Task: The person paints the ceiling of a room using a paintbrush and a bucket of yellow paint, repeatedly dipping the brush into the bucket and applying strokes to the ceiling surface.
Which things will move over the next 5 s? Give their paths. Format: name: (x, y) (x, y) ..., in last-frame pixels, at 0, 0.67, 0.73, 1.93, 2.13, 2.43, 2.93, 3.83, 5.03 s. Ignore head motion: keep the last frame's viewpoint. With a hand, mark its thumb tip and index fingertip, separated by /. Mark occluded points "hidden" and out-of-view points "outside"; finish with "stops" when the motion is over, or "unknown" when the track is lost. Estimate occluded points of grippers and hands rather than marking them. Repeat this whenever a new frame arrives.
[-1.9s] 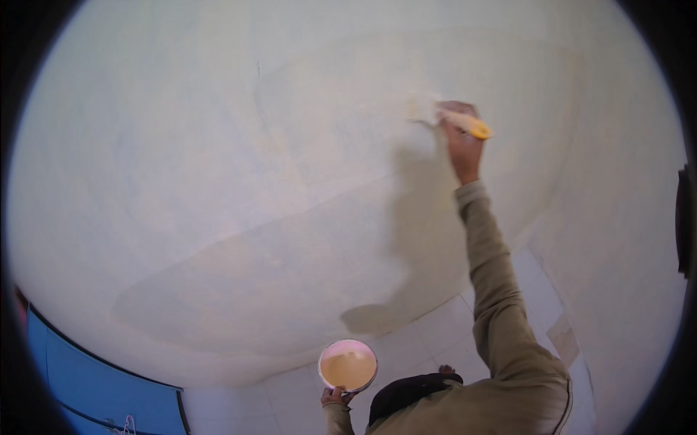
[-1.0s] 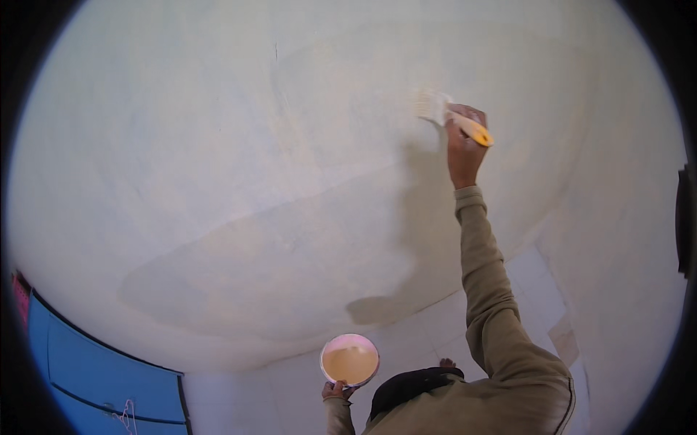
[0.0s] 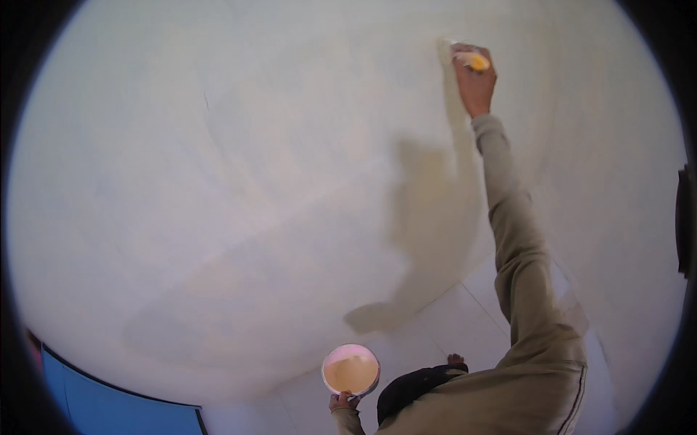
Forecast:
paintbrush with yellow handle: (463, 54) (328, 334) (334, 343) (392, 330) (365, 264) (405, 193) (305, 242) (424, 177) (333, 206)
small pink paint bucket: (351, 372) (355, 354) (357, 359) (369, 359) (365, 361) (360, 368) stops
left hand: (351, 394)/(345, 390) (347, 381)/(344, 379) (350, 381)/(346, 380) (363, 380)/(359, 377) (361, 382)/(357, 380) (358, 388)/(353, 386) (356, 393)/(352, 391) stops
right hand: (453, 57)/(457, 51) (336, 336)/(330, 327) (339, 350)/(335, 341) (402, 324)/(397, 319) (375, 271)/(371, 262) (405, 198)/(404, 190) (313, 243)/(309, 233) (416, 182)/(415, 177) (338, 207)/(336, 198)

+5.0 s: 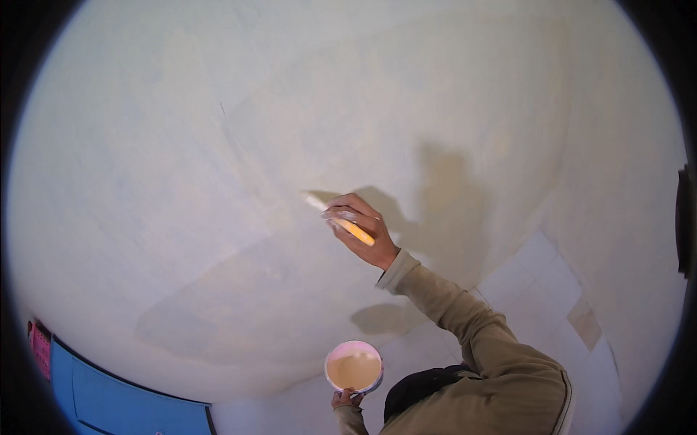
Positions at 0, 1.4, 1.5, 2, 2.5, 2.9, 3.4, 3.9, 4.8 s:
paintbrush with yellow handle: (335, 217) (343, 217) (381, 172) (342, 206) (456, 161) (345, 217) (373, 222) (442, 173) (423, 109)
right hand: (340, 218)/(338, 211) (358, 212)/(349, 206) (381, 179)/(378, 175) (346, 207)/(343, 198) (447, 165)/(449, 159) (346, 228)/(343, 222) (369, 224)/(367, 211) (430, 173)/(432, 165) (415, 116)/(418, 107)

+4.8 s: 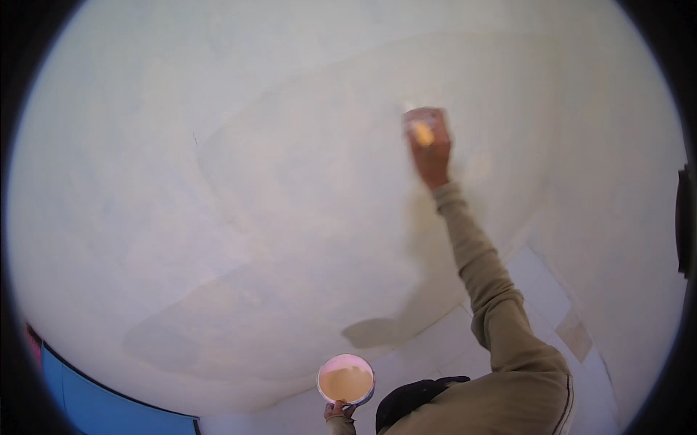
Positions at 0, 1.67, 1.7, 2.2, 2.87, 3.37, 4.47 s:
paintbrush with yellow handle: (417, 123) (441, 159) (443, 163) (324, 257) (142, 364) (111, 316) (438, 285)
small pink paint bucket: (346, 382) (335, 381) (331, 384) (301, 405) outside outside (362, 324)
left hand: (341, 400)/(338, 399) (334, 399)/(333, 398) (331, 400)/(331, 399) (304, 418)/(301, 418) outside outside (351, 341)/(346, 344)
right hand: (410, 130)/(412, 121) (442, 162)/(440, 155) (447, 162)/(446, 154) (330, 252)/(327, 249) (140, 357)/(137, 359) (110, 315)/(109, 312) (445, 282)/(441, 283)

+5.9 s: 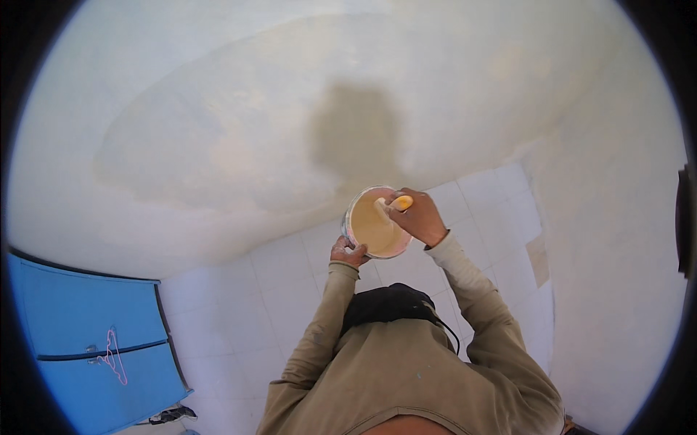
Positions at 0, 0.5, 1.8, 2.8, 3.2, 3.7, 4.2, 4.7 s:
paintbrush with yellow handle: (392, 207) (384, 229) outside outside outside outside outside (513, 30)
small pink paint bucket: (378, 223) (360, 227) (356, 230) (358, 232) (351, 231) (352, 235) (347, 237) (340, 240)
left hand: (364, 244)/(354, 245) (346, 242)/(341, 241) (355, 253)/(348, 252) (355, 257)/(347, 252) (352, 254)/(344, 253) (351, 258)/(345, 256) (345, 258)/(339, 258) (337, 258)/(332, 257)
right hand: (390, 208)/(392, 203) (383, 235)/(383, 225) outside outside outside outside outside (509, 26)/(512, 23)

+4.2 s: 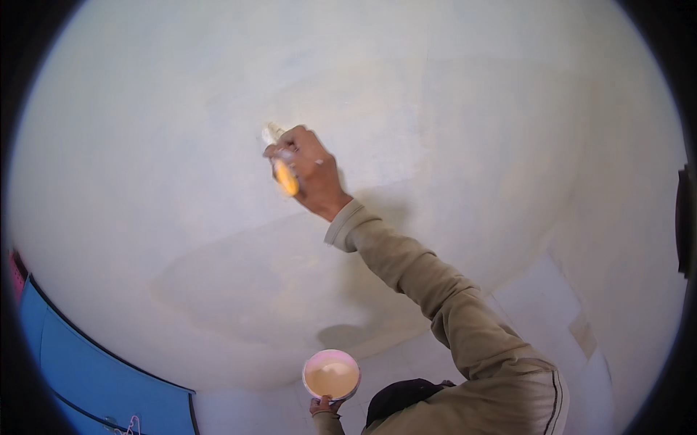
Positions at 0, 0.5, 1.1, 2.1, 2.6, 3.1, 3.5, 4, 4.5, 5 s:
paintbrush with yellow handle: (278, 158) (463, 138) (448, 145) (437, 161) (380, 173) (313, 225) (422, 148) (263, 175) (456, 112) (323, 334)
right hand: (282, 162)/(274, 157) (458, 134)/(460, 128) (446, 144)/(448, 137) (435, 161)/(436, 157) (377, 175)/(376, 170) (313, 225)/(310, 221) (419, 145)/(421, 140) (266, 181)/(261, 176) (451, 109)/(453, 103) (323, 346)/(321, 341)

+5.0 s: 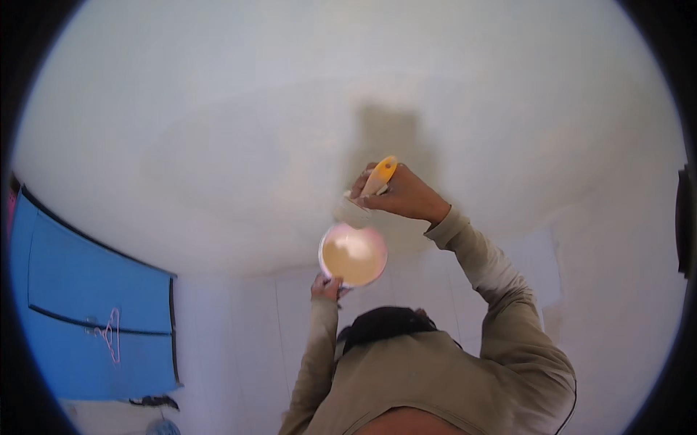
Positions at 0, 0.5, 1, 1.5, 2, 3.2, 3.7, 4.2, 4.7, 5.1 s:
paintbrush with yellow handle: (371, 185) (347, 247) (347, 244) (348, 255) (387, 243) (358, 97) (443, 59) (485, 42) (371, 23) (441, 29)
small pink paint bucket: (353, 256) (356, 256) (358, 255) (356, 254) (350, 255) (338, 260) stops
left hand: (340, 276)/(334, 271) (346, 277)/(337, 277) (346, 276)/(339, 273) (344, 274)/(339, 270) (337, 274)/(332, 267) (331, 282)/(326, 278) stops
right hand: (365, 202)/(364, 195) (352, 254)/(351, 249) (355, 250)/(356, 246) (358, 267)/(348, 264) (391, 243)/(388, 238) (360, 102)/(360, 91) (439, 57)/(443, 47) (484, 43)/(483, 39) (362, 29)/(365, 15) (440, 29)/(438, 17)

